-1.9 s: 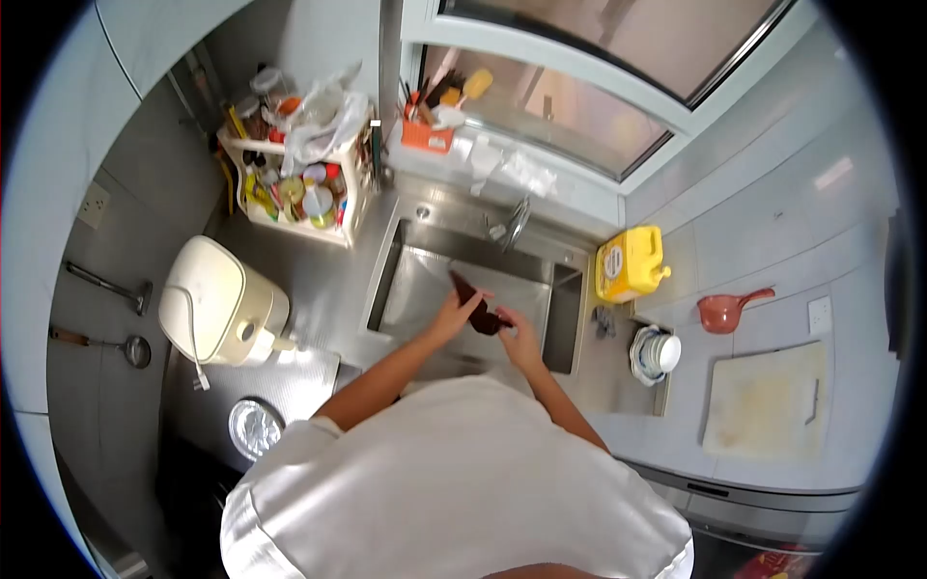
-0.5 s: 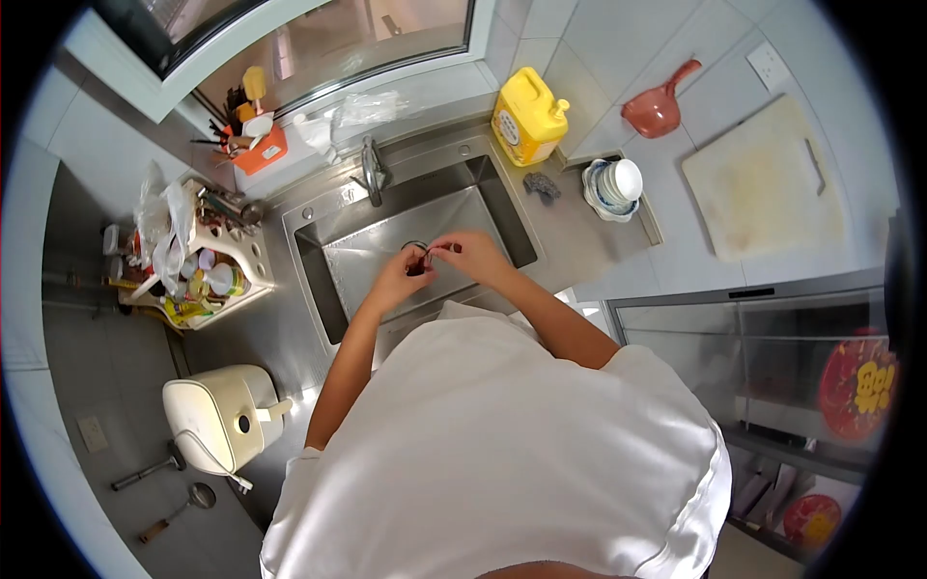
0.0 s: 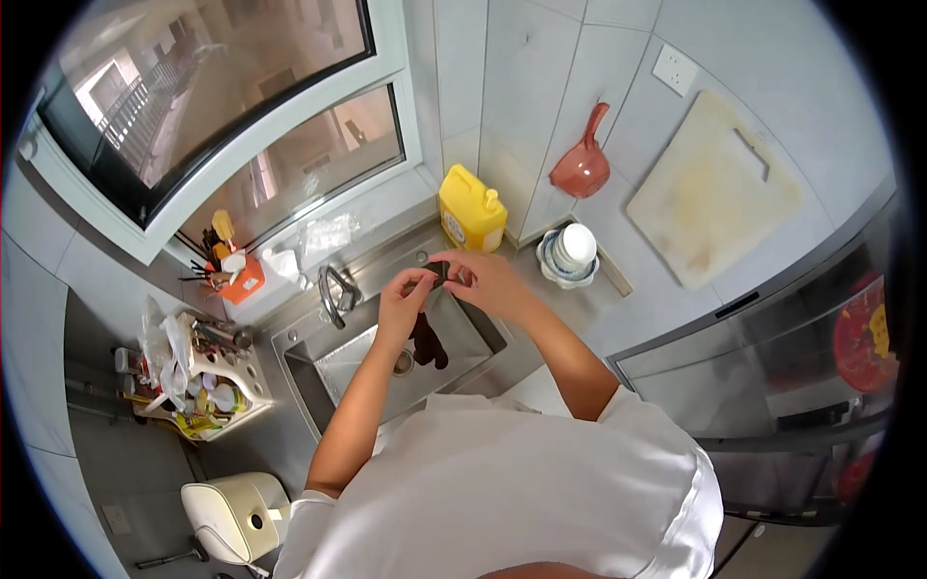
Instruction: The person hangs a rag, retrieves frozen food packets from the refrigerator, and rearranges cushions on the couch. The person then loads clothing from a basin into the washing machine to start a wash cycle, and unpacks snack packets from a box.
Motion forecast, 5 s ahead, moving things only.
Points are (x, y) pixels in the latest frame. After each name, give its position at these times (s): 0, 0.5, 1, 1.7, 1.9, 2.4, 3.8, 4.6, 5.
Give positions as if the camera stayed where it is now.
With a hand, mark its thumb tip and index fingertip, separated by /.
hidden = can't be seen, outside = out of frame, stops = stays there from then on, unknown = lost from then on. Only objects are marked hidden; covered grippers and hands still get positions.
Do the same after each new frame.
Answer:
dark brown rag: (427, 330) (476, 264) (512, 128) (513, 122) (508, 121) (513, 123) hidden hidden hidden
left hand: (430, 278)/(432, 277) (459, 218)/(464, 221) (505, 51)/(510, 60) (513, 44)/(517, 58) (516, 52)/(518, 66) (454, 235)/(451, 231) outside outside outside
right hand: (450, 287)/(436, 263) (483, 230)/(476, 225) (518, 68)/(509, 59) (519, 71)/(521, 59) (518, 75)/(521, 65) (454, 211)/(451, 202) outside outside outside

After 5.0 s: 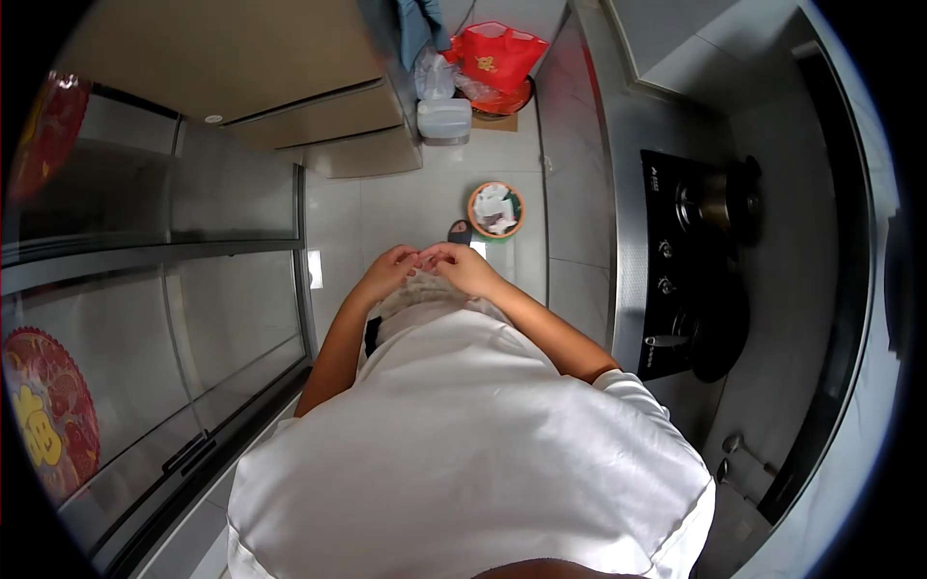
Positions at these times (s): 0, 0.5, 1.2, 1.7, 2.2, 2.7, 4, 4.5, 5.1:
lower freezer door: (355, 153) (355, 153) (355, 153) (353, 150) (357, 174) (390, 200) (402, 194) stops
left hand: (415, 256)/(420, 256) (306, 244)/(316, 244) (257, 160)/(257, 159) (268, 142)/(269, 136) (278, 209)/(284, 213) (319, 169)/(327, 168) (316, 177)/(323, 174) (326, 192)/(331, 190) (327, 187)/(334, 187)
right hand: (438, 267)/(423, 258) (371, 247)/(362, 241) (284, 170)/(290, 157) (289, 153)/(293, 147) (309, 201)/(314, 204) (360, 223)/(367, 231) (349, 184)/(358, 178) (365, 176)/(365, 180) (357, 159)/(360, 165)

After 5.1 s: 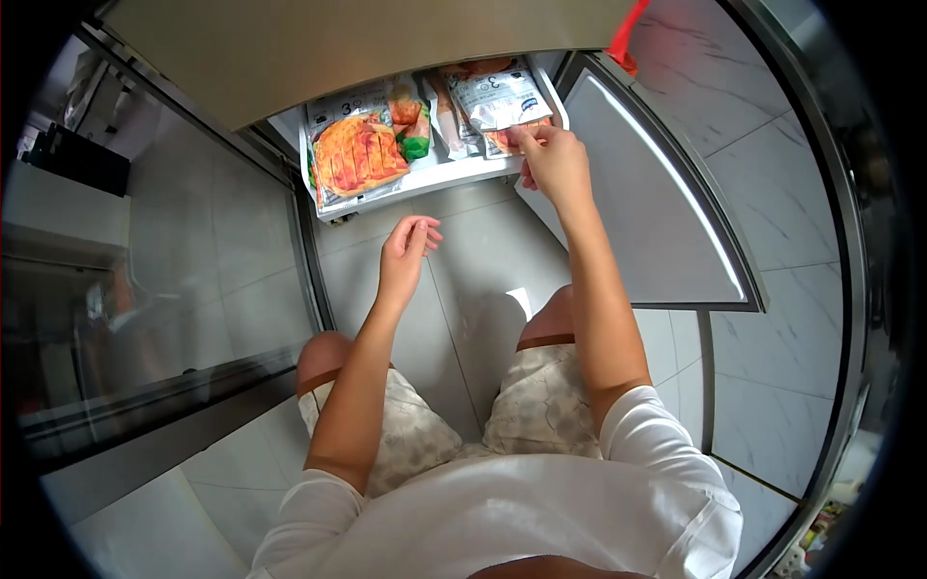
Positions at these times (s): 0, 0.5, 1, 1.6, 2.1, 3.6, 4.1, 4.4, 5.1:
silver chicken cutlet packet: (355, 145) (355, 145) (355, 145) (355, 145) (345, 138) (342, 128) (342, 120) (336, 121) (349, 128)
white and green sausage pack: (410, 123) (410, 123) (410, 123) (410, 123) (411, 123) (421, 162) (427, 164) (435, 164) (522, 214)
white and green sausage pack: hidden hidden hidden hidden hidden hidden hidden (358, 223) (470, 285)
left hand: (423, 222)/(437, 223) (423, 225)/(440, 230) (417, 226)/(436, 232) (417, 230)/(429, 230) (383, 184)/(367, 151) (350, 167)/(337, 120) (359, 152)/(337, 111) (343, 149)/(321, 120) (368, 164)/(366, 144)
right hand: (517, 130)/(517, 150) (494, 147)/(511, 137) (495, 141)/(495, 131) (510, 141)/(502, 117) (417, 150)/(431, 145) (470, 165)/(473, 153) (444, 180)/(451, 172) (468, 181)/(472, 154) (616, 247)/(590, 220)

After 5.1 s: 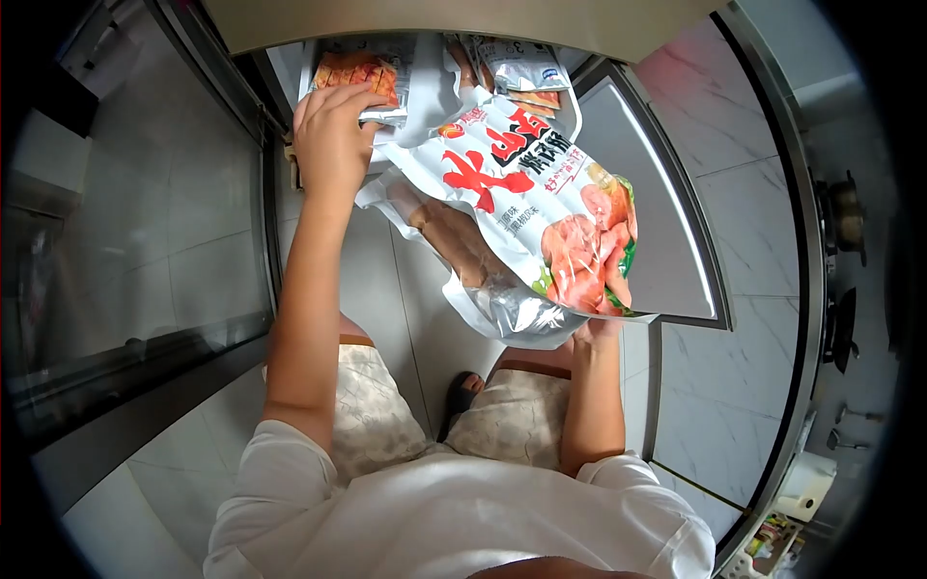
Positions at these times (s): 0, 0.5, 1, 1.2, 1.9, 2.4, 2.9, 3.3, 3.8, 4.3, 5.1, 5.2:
white freezer drawer: (435, 101) (435, 101) (435, 101) (435, 101) (435, 101) (435, 101) (416, 80) (421, 73) stops
silver chicken cutlet packet: (524, 64) (524, 64) (524, 64) (524, 64) (524, 64) (524, 64) (524, 64) (530, 81) (440, 67) (472, 64) (449, 58) hidden
white and green sausage pack: (529, 203) (539, 226) (453, 299) (430, 297) (403, 300) (404, 304) (400, 308) stops
white and green sausage pack: (463, 268) (486, 305) (388, 294) (356, 304) (341, 305) (346, 307) stops
left hand: (378, 121)/(381, 99) (391, 176)/(386, 156) (397, 241)/(463, 253) (359, 244)/(440, 244) (350, 238)/(430, 238) (353, 239)/(438, 241) (364, 247)/(429, 249) (353, 253)/(422, 247) (344, 254)/(423, 244) (346, 249)/(416, 244) stops
right hand: (619, 250)/(594, 220) (633, 267)/(611, 224) (442, 383)/(427, 368) (421, 386)/(437, 386) (419, 385)/(425, 369) (487, 168)/(458, 174) (463, 98)/(440, 95) (532, 88)/(523, 95) (435, 73)/(431, 79) (506, 58)/(515, 59) (448, 59)/(466, 47) (416, 53)/(429, 33)

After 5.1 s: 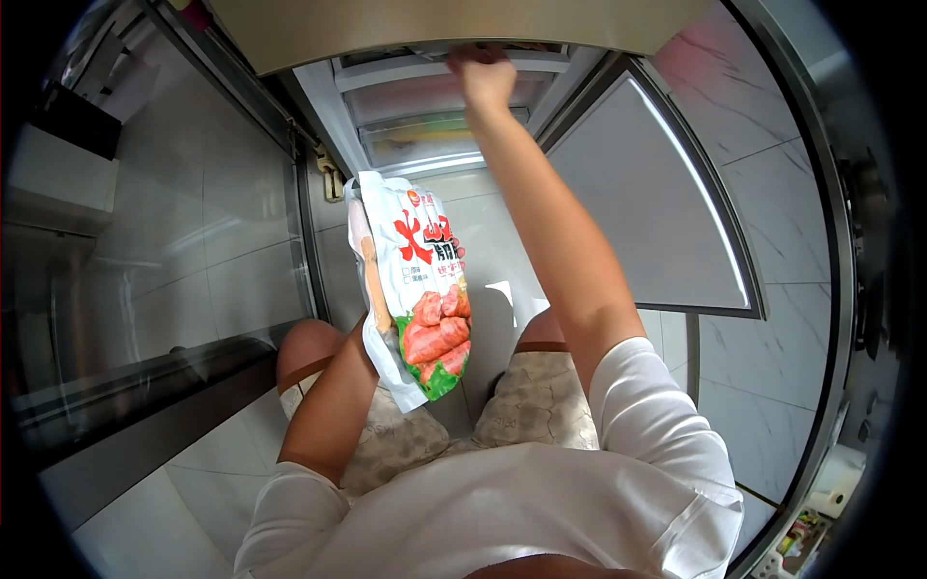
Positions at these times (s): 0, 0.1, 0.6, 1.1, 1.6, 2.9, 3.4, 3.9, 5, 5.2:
silver chicken cutlet packet: hidden hidden hidden hidden hidden hidden hidden hidden (519, 84) (529, 109)
white and green sausage pack: (420, 282) (419, 283) (407, 279) (415, 280) (479, 245) (456, 277) hidden hidden (424, 176) (426, 175)
white and green sausage pack: (372, 289) (373, 291) (375, 299) (387, 293) (380, 284) (423, 284) (437, 267) (432, 265) (422, 253) (424, 254)
left hand: (374, 229)/(439, 221) (376, 227)/(440, 223) (372, 236)/(400, 210) (391, 237)/(408, 223) (371, 241)/(397, 230) (391, 220)/(396, 226) (415, 245)/(417, 233) (407, 240)/(415, 230) (398, 229)/(399, 221) (399, 228)/(402, 220)
right hand: (459, 51)/(476, 39) (429, 47)/(439, 28) (374, 286)/(403, 217) (387, 287)/(408, 223) (495, 208)/(481, 211) (434, 236)/(425, 243) (456, 232)/(451, 222) (457, 194)/(457, 185) (522, 87)/(507, 86) (543, 119)/(531, 110)

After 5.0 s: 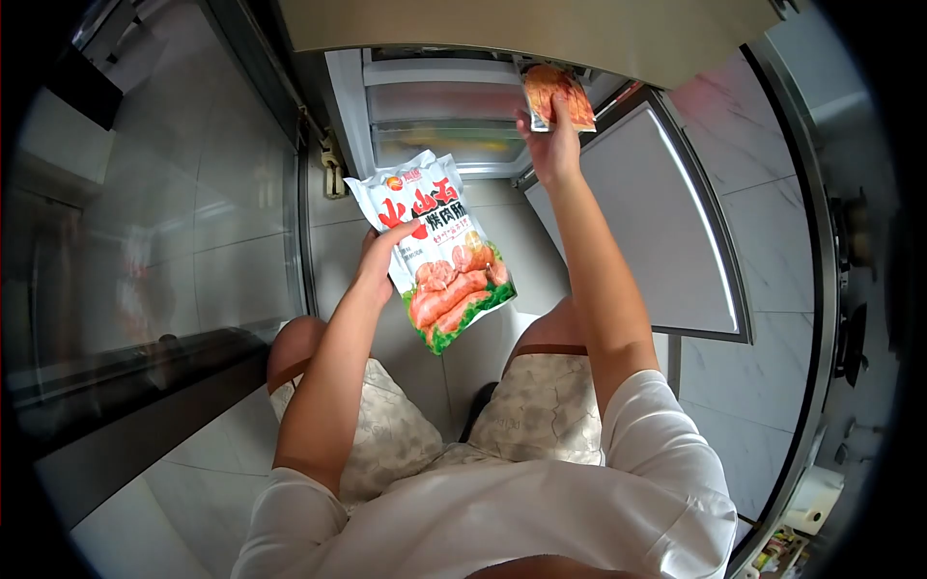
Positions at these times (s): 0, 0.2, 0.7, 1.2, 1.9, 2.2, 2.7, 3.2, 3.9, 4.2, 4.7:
lower freezer door: (660, 217) (660, 217) (660, 217) (660, 217) (660, 217) (660, 217) (660, 217) (660, 217) (660, 217) (606, 186) (597, 138)
silver chicken cutlet packet: (555, 93) (565, 118) (575, 128) (484, 216) (550, 116) (549, 101) (539, 61) (533, 60) hidden hidden hidden
white and green sausage pack: (436, 250) (438, 251) (439, 252) (435, 269) (434, 245) (438, 246) (437, 246) (437, 248) (443, 248) (444, 244) (484, 207)
left hand: (416, 222)/(414, 215) (417, 222)/(416, 214) (417, 222)/(415, 213) (408, 225)/(412, 212) (417, 224)/(411, 210) (421, 223)/(412, 208) (420, 223)/(414, 209) (421, 224)/(415, 211) (421, 225)/(421, 213) (417, 230)/(425, 229) (454, 169)/(463, 183)
right hand: (559, 96)/(541, 93) (579, 130)/(566, 119) (595, 150)/(576, 129) (523, 237)/(507, 220) (570, 140)/(562, 126) (558, 112)/(561, 105) (538, 44)/(527, 45) (521, 78)/(531, 86) (588, 106)/(586, 83) (685, 178)/(687, 187) (602, 225)/(598, 222)

